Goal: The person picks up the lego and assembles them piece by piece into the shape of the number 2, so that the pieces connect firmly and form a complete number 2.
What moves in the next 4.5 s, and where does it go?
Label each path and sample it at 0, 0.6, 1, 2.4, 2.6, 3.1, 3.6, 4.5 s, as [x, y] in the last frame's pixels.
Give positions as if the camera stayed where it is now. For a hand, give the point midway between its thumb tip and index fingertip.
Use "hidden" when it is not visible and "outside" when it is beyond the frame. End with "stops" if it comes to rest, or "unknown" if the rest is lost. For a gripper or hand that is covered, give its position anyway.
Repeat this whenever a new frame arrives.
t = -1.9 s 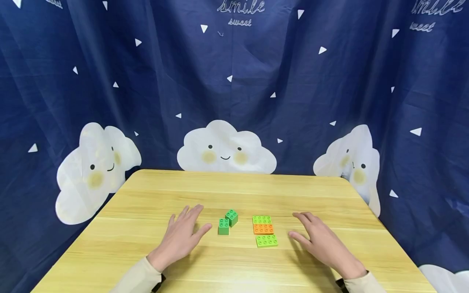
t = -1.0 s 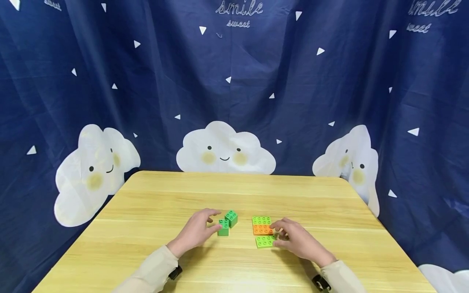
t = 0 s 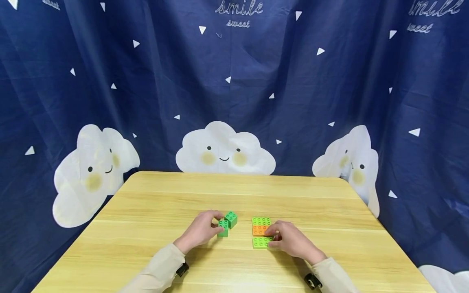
green square lego brick: [224, 229] [224, 229] [224, 229] [231, 232] [232, 233] [237, 234] [241, 236] [241, 238]
lime green flat lego plate: [263, 243] [257, 242] [254, 242] [249, 242] stops
left hand: [223, 226] [223, 229] [224, 230] [231, 231] [232, 231] [237, 234] [240, 236] [242, 238]
right hand: [265, 243] [260, 244] [257, 244] [252, 245] stops

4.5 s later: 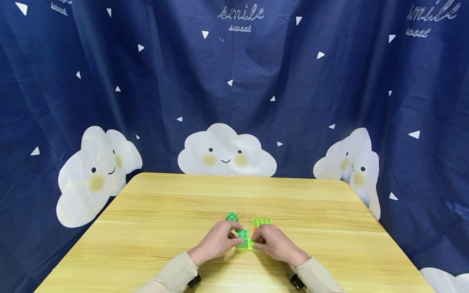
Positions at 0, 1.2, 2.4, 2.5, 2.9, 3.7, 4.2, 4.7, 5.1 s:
right hand: [251, 247] [246, 234] [245, 238] stops

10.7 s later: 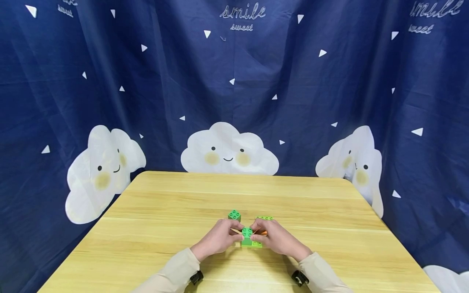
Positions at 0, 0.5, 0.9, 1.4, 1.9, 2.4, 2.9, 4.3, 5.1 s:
right hand: [248, 237] [248, 237] [248, 237] [251, 229] [259, 225] [265, 227] [267, 231] [270, 236] [269, 234]

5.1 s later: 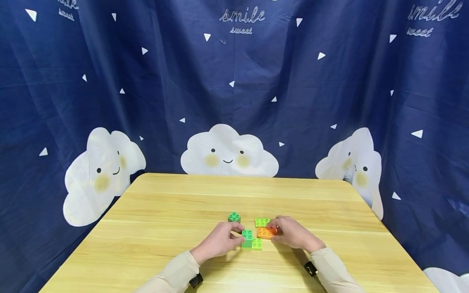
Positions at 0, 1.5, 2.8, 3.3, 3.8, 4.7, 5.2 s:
orange flat lego plate: [267, 233] [266, 224] [260, 222] [255, 226] [253, 229] [252, 232] [252, 232]
left hand: [244, 237] [242, 229] [243, 227] [245, 227] [245, 231] stops
right hand: [269, 236] [267, 227] [261, 225] [257, 229] [255, 233] [254, 236] [250, 234]

